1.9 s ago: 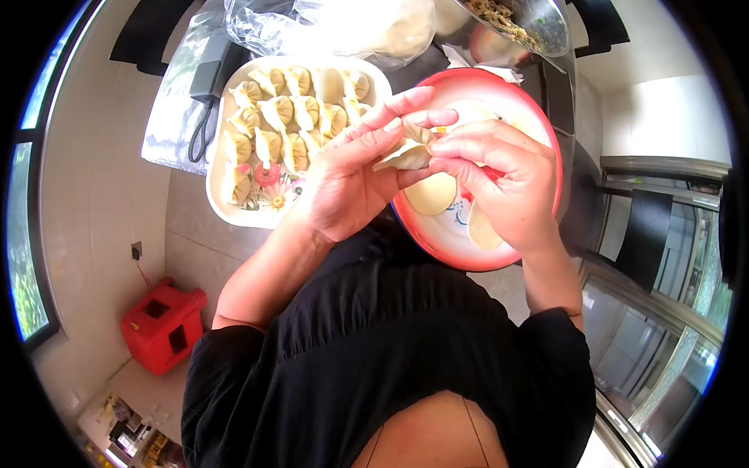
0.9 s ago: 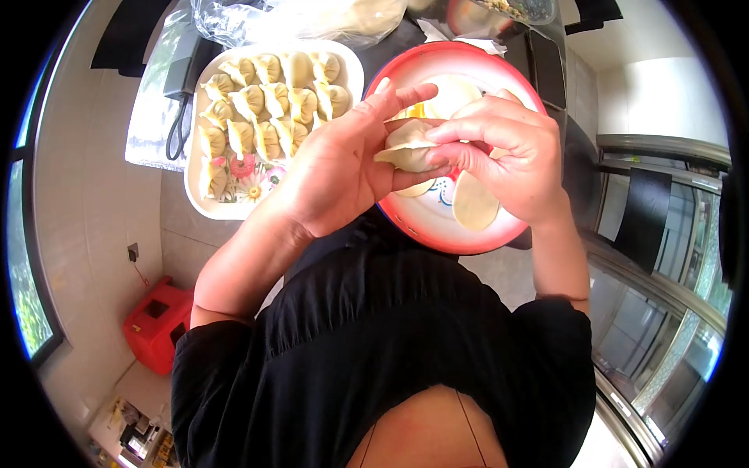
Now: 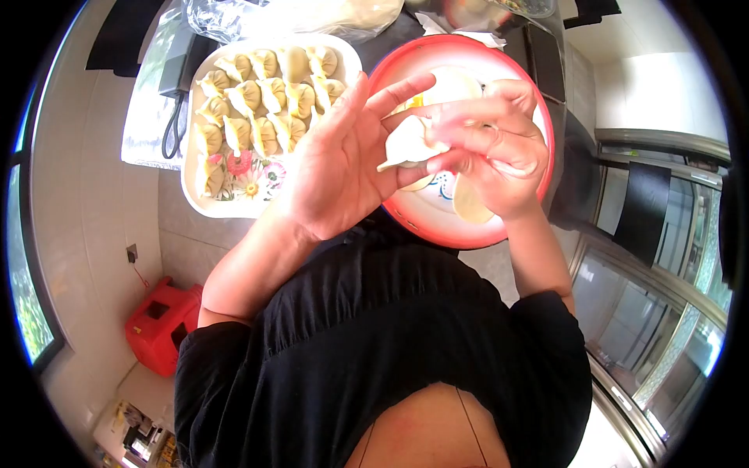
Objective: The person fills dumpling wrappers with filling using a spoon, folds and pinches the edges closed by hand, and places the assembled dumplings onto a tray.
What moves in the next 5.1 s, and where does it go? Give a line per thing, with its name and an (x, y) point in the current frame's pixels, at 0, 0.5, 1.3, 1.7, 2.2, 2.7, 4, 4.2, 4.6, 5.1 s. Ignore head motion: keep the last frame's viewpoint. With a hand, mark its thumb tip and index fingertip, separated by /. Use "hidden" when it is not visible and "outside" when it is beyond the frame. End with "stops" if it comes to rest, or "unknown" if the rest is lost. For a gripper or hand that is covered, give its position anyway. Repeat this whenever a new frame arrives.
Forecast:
pleated dumpling: (410, 143) (391, 157) (224, 177) (222, 184) (236, 169) stops
round dumpling wrapper: (472, 201) (472, 201) hidden hidden hidden (484, 199) (483, 34) (490, 29) (489, 26) (495, 25)
metal spoon: hidden hidden hidden hidden hidden hidden outside outside outside (538, 4)
left hand: (352, 67)/(432, 81) (335, 90)/(409, 105) (151, 235)/(167, 204) (183, 216)/(180, 197) (233, 179)/(225, 187) (363, 176)/(362, 155) (458, 20)/(475, 26) (468, 19)/(484, 23) (465, 19)/(484, 20) (467, 15)/(492, 15)
right hand: (429, 160)/(430, 131) (391, 174)/(389, 139) (222, 165)/(216, 156) (210, 166)/(215, 152) (525, 123)/(525, 114) (487, 191)/(497, 181) outside outside outside/(551, 8) (596, 21)/(572, 16)

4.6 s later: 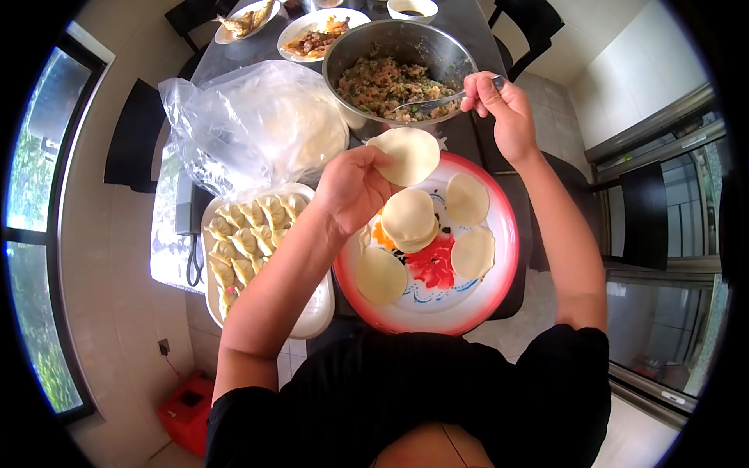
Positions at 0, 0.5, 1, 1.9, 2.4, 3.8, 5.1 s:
round dumpling wrapper: (405, 156) (408, 154) (407, 160) (416, 216) (412, 220) (399, 253) (408, 284)
metal spoon: (445, 99) (453, 99) (446, 168) (465, 211) (469, 210) (454, 266) (479, 280)
left hand: (387, 153)/(409, 140) (386, 151)/(415, 132) (385, 164)/(417, 146) (385, 233)/(423, 192) (382, 241)/(422, 197) (358, 270)/(409, 230) (359, 301)/(399, 288)
right hand: (483, 76)/(466, 96) (511, 87)/(489, 93) (499, 208)/(491, 196) (535, 258)/(517, 246) (541, 267)/(524, 249) (524, 316)/(506, 294) (563, 333)/(546, 316)

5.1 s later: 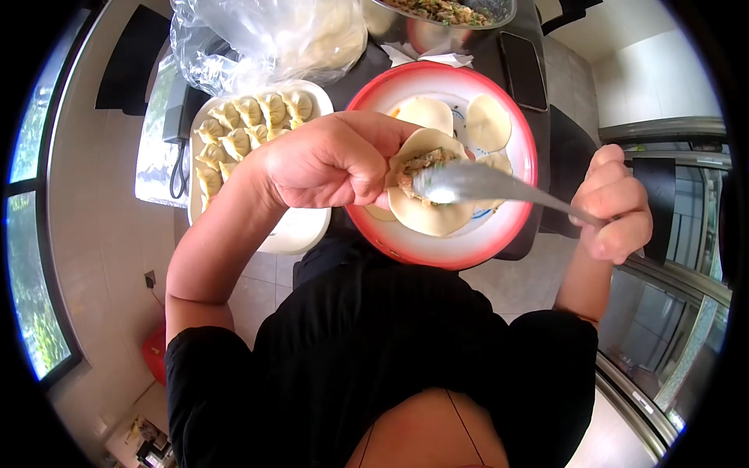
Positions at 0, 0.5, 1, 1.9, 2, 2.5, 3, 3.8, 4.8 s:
round dumpling wrapper: (431, 181) (403, 93) (431, 61) (434, 52) (432, 55) (428, 63) (433, 66) (406, 70) (402, 49)
metal spoon: (515, 190) (505, 0) (484, 9) (494, 21) (501, 50) (502, 77) (513, 81) outside outside
left hand: (368, 196)/(418, 187) (359, 82)/(416, 73) (387, 20)/(445, 40) (380, 10)/(447, 28) (379, 13)/(447, 31) (379, 25)/(442, 41) (383, 23)/(449, 45) (366, 29)/(424, 45) (361, 17)/(422, 28)
right hand: (607, 268)/(587, 247) outside outside/(497, 2) (581, 37)/(547, 37) (552, 84)/(535, 83) (543, 125)/(530, 119) (566, 139)/(546, 127) outside outside

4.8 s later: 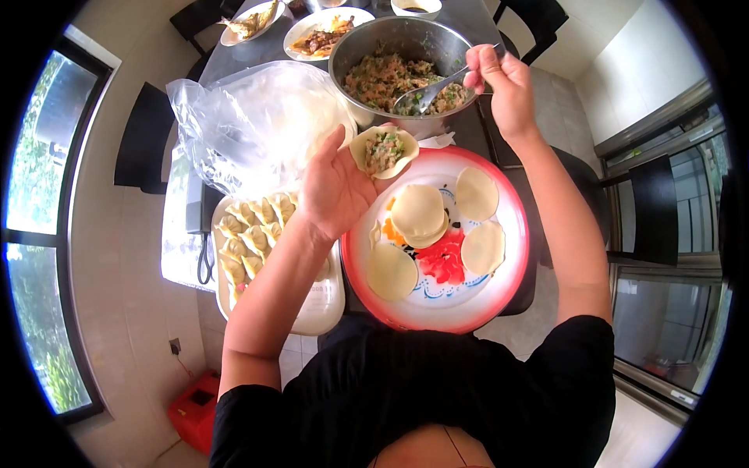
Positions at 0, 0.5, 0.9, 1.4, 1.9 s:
round dumpling wrapper: (384, 151) (389, 148) (387, 148) (400, 162) (403, 168)
metal spoon: (445, 82) (463, 67) (469, 65) (462, 168) (476, 158)
left hand: (344, 126)/(399, 126) (347, 123)/(402, 123) (345, 122)/(400, 123) (354, 128)/(412, 131) (358, 133)/(415, 140)
right hand: (483, 47)/(465, 64) (514, 48)/(493, 53) (521, 51)/(501, 54) (508, 211)/(501, 198) (550, 218)/(527, 200)

